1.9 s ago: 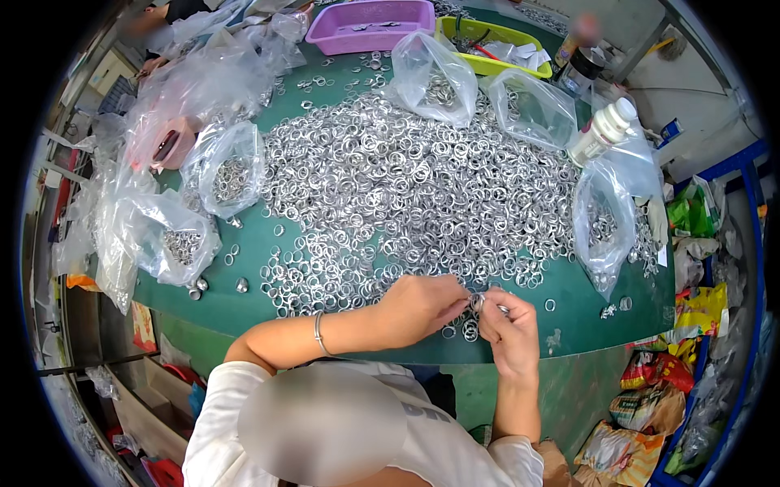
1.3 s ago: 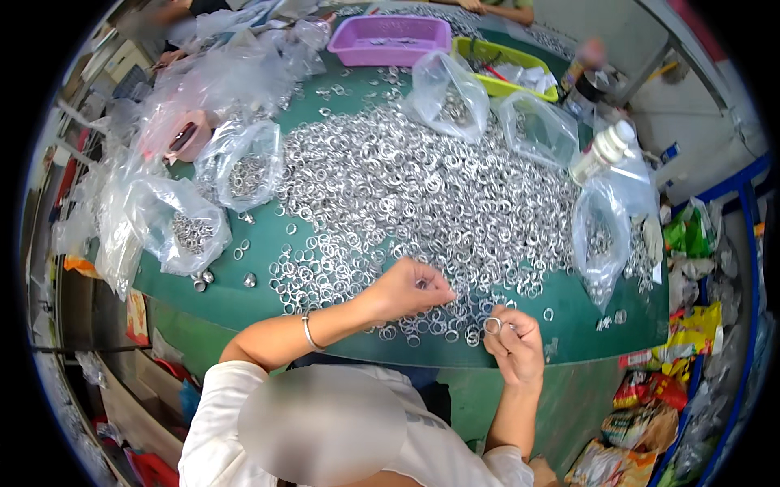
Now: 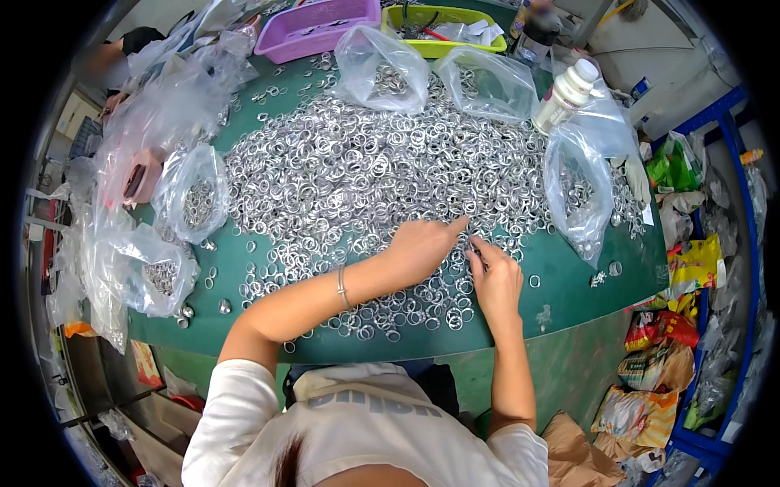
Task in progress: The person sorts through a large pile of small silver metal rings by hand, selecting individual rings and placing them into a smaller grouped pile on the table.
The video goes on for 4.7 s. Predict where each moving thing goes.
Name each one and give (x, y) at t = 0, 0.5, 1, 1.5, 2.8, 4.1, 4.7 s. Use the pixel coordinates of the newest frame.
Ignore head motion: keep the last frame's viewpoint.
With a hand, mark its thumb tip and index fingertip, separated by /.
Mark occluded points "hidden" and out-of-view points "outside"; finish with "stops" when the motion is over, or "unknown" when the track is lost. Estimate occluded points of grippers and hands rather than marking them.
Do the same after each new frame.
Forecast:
handful of silver rings: (483, 262) (491, 269) (500, 276) (489, 286) (526, 275) hidden hidden
left hand: (454, 239)/(462, 223) (412, 273)/(428, 259) (395, 284)/(395, 275) (396, 278)/(396, 267) (379, 273)/(387, 272) (404, 273)/(401, 256) (423, 252)/(415, 237)
right hand: (473, 255)/(475, 244) (473, 235)/(478, 217) (480, 267)/(484, 255) (472, 279)/(477, 269) (509, 262)/(509, 252) (442, 252)/(443, 237) (446, 237)/(449, 231)

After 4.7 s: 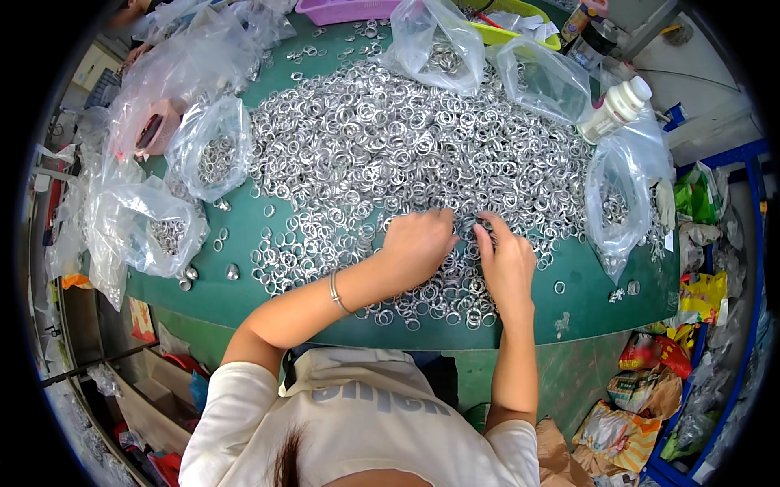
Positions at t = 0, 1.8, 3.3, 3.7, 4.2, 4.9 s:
large pile of silver rings: (414, 164) (414, 164) (414, 164) (414, 164) (398, 175) (380, 171)
left hand: (453, 240)/(447, 223) (422, 262)/(446, 264) (438, 23)/(444, 23) (393, 144)/(406, 123) (377, 119)/(381, 95) (361, 179)/(367, 148)
right hand: (479, 228)/(483, 222) (452, 257)/(452, 255) (480, 269)/(477, 263) (459, 261)/(460, 246) (412, 111)/(431, 85) (363, 177)/(373, 147)

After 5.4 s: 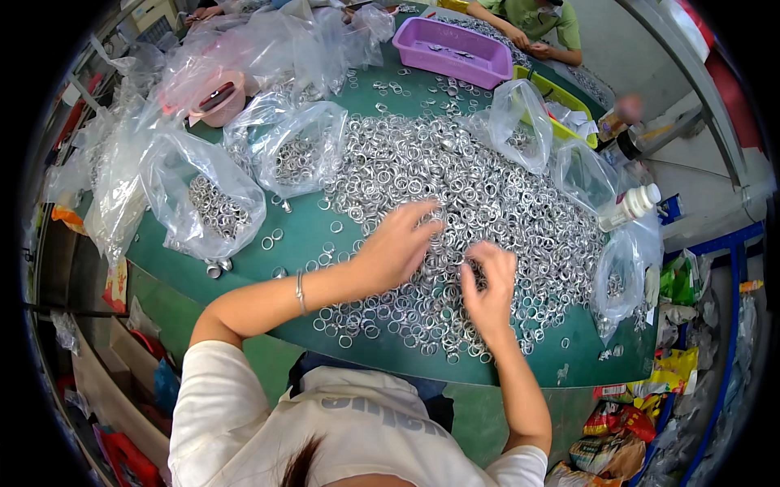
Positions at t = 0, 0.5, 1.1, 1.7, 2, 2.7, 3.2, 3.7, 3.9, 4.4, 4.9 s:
handful of silver rings: hidden hidden hidden hidden hidden hidden hidden (489, 304) (501, 311) (503, 322) (474, 326)
left hand: (422, 248)/(442, 223) (419, 266)/(440, 247) (385, 314)/(412, 298) (377, 313)/(399, 298) (375, 298)/(393, 282) (390, 296)/(411, 278) (392, 320)/(408, 305) (388, 285)/(413, 268) (390, 282)/(412, 271) (387, 285)/(384, 278) (391, 301)/(395, 290)
right hand: (464, 271)/(470, 254) (434, 269)/(446, 239) (472, 312)/(480, 296) (464, 333)/(468, 318) (498, 315)/(500, 308) (457, 313)/(463, 300) (453, 310)/(462, 299) (493, 307)/(496, 305) (507, 307)/(508, 301) (492, 312)/(498, 309) (454, 319)/(456, 311)

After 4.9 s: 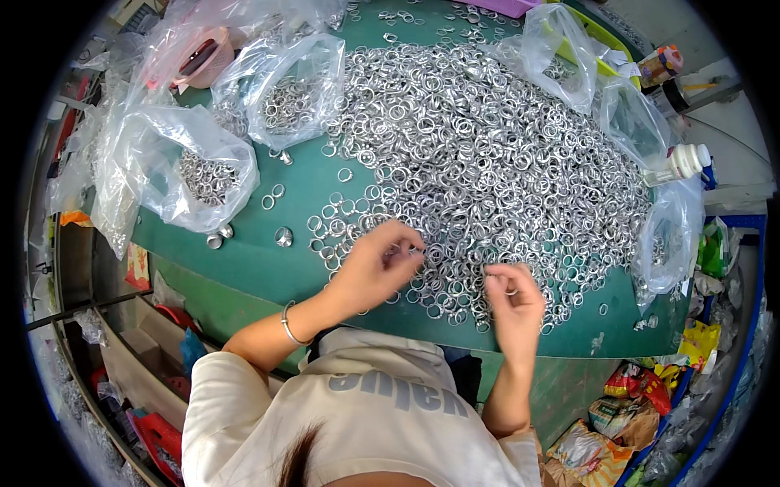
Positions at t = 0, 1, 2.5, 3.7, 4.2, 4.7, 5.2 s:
handful of silver rings: (508, 290) hidden hidden (468, 225) (472, 238) (475, 252) (479, 267)
left hand: (411, 260)/(416, 247) outside (388, 248)/(391, 225) (373, 218)/(386, 206) (376, 224)/(375, 206) (377, 232)/(375, 216) (414, 268)/(421, 242)
right hand: (485, 280)/(488, 270) (527, 271)/(533, 264) (530, 248)/(521, 260) (459, 212)/(462, 207) (428, 231)/(434, 225) (432, 236)/(437, 228) (439, 267)/(445, 258)

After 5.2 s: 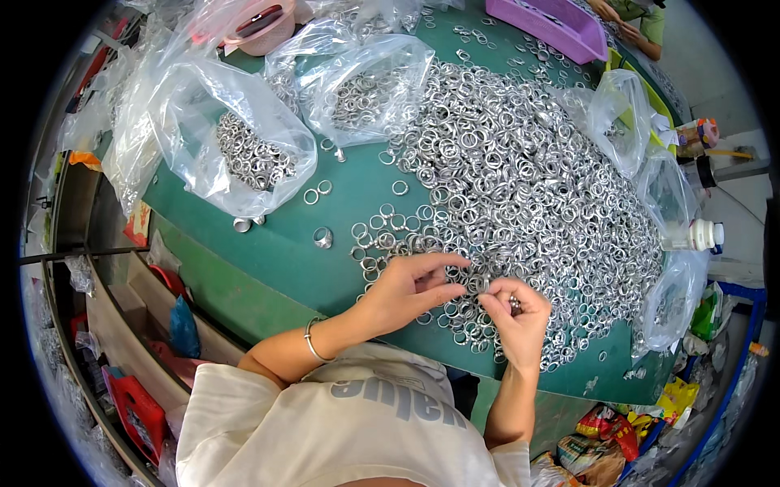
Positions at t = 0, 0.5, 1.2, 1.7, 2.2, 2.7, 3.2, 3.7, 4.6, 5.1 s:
handful of silver rings: (514, 304) (516, 323) (526, 306) (543, 317) (500, 282) (513, 294) (519, 308) (511, 278) (474, 284) (483, 282)
single silver ring: (473, 282) (473, 301) hidden hidden hidden hidden hidden hidden hidden hidden
handful of silver rings: hidden hidden hidden hidden hidden hidden (412, 235) (394, 244) (363, 259) (387, 261)
left hand: (457, 295)/(466, 271) (463, 301)/(470, 293) (573, 37)/(574, 45) (428, 243)/(440, 224) (441, 258)/(450, 248) (441, 266)/(452, 251) (429, 220)/(438, 223) (442, 238)/(446, 222) (380, 243)/(393, 242) (425, 256)/(421, 241)
right hand: (476, 297)/(484, 290) (480, 312)/(492, 306) (538, 289)/(534, 304) (526, 296)/(519, 296) (487, 268)/(491, 261) (487, 276)/(485, 275) (512, 279)/(514, 289) (488, 263)/(491, 268) (454, 271)/(460, 258) (449, 253)/(455, 248)

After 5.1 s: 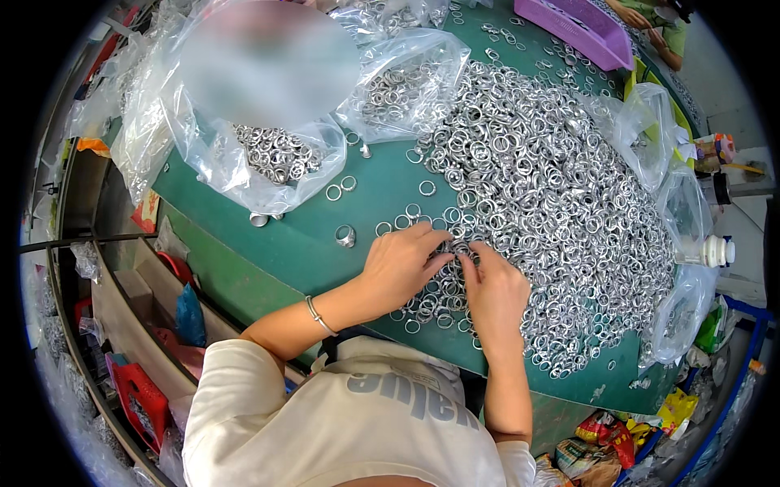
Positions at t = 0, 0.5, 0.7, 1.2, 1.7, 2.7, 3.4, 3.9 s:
handful of silver rings: (504, 288) (513, 287) (511, 296) (518, 310) (519, 305) (521, 296) (534, 308) (483, 302)
handful of silver rings: (411, 263) (432, 265) hidden hidden hidden hidden hidden hidden
left hand: (448, 259)/(445, 243) (452, 271)/(453, 262) (481, 283)/(481, 275) (562, 150)/(577, 166) (436, 253)/(433, 239) (449, 242)/(462, 235) (391, 226)/(412, 227) (429, 276)/(434, 267)
right hand: (472, 257)/(478, 252) (499, 274)/(505, 264) (495, 284)/(502, 276) (502, 289)/(503, 286) (460, 271)/(463, 256) (536, 266)/(527, 275) (524, 288)/(529, 281) (471, 289)/(473, 285)

